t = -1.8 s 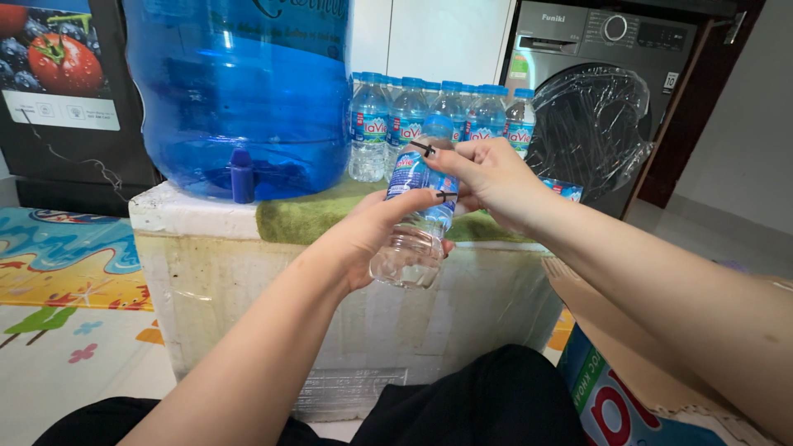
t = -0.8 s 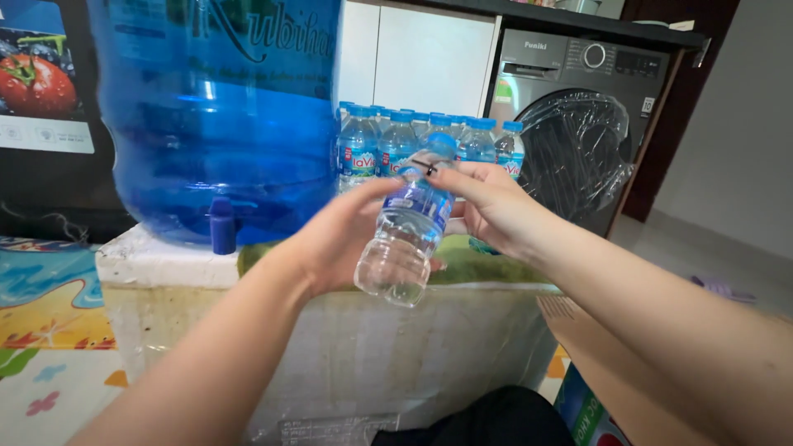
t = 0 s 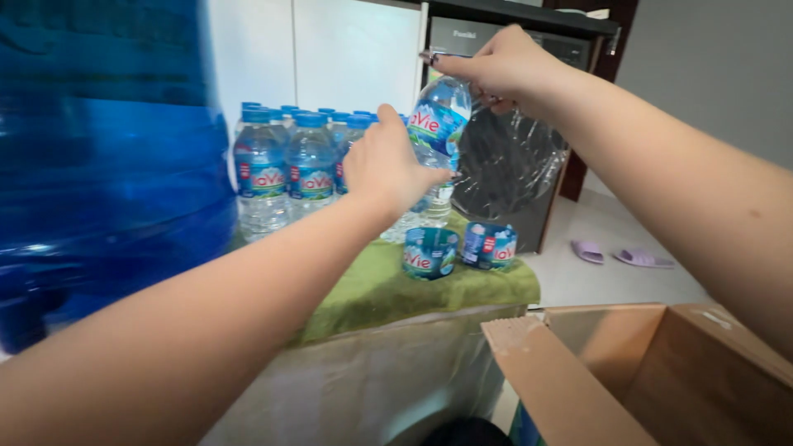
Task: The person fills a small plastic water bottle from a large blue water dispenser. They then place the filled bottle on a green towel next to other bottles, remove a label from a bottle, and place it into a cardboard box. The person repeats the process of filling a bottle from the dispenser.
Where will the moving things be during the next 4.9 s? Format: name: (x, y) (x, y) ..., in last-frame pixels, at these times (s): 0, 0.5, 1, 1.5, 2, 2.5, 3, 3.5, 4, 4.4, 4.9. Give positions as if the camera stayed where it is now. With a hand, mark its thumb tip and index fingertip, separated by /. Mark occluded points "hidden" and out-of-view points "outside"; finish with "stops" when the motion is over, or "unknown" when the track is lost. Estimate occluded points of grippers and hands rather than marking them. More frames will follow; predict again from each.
small LaVie-labeled water bottle: (432, 142) (448, 173) (442, 179) (449, 175) stops
unlabeled clear plastic bottle: hidden hidden hidden hidden hidden (668, 395) (669, 414) (763, 311) (618, 229) (579, 206) (441, 153)
blue bottle cap: hidden hidden hidden hidden hidden outside outside (769, 414) (543, 184) (494, 170) (324, 183)
open cardboard box: (644, 378) (644, 378) (644, 378) (644, 378) outside outside outside outside outside stops
left hand: (452, 172)/(393, 133) (432, 189)/(413, 184) (409, 181)/(414, 191) (586, 196)/(584, 195) (665, 315)/(622, 301) (758, 135)/(710, 142) (690, 171)/(660, 173) (686, 313)/(669, 306) (607, 284)/(599, 245) (504, 174)/(505, 149) (320, 153)/(324, 174)
right hand: (432, 63)/(488, 81) (445, 118)/(452, 125) (446, 148)/(458, 123) (643, 224)/(625, 229) outside (620, 349)/(615, 344) (620, 360)/(628, 356) (759, 211)/(694, 239) (662, 229)/(630, 274) (635, 187)/(600, 240) (496, 168)/(508, 96)

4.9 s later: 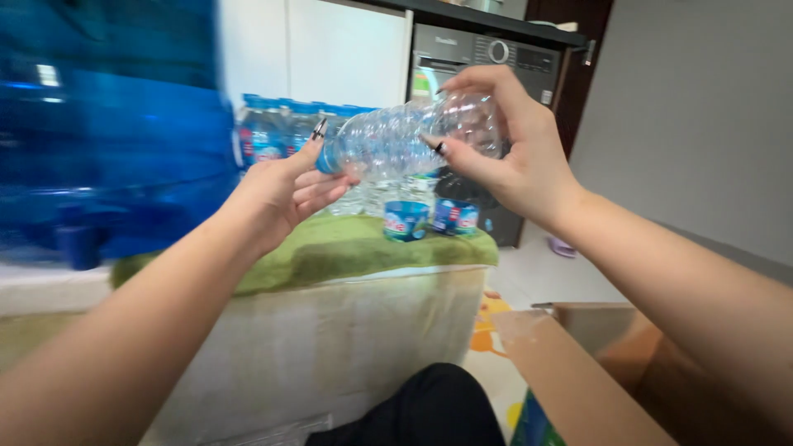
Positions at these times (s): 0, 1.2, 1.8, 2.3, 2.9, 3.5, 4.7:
unlabeled clear plastic bottle: (411, 136) (320, 264) (86, 365) (109, 345) stops
blue bottle cap: (325, 155) (293, 228) stops
left hand: (321, 135)/(322, 156) (268, 210)/(280, 209) (134, 346)/(84, 289) (161, 314)/(113, 257) (165, 311)/(114, 263) (160, 312)/(108, 263) (155, 313)/(103, 266)
right hand: (447, 144)/(452, 95) (310, 289)/(321, 246) (69, 432)/(100, 370) (127, 229)/(127, 185) (75, 196)/(61, 204) (66, 193)/(38, 207) (62, 189)/(33, 211)

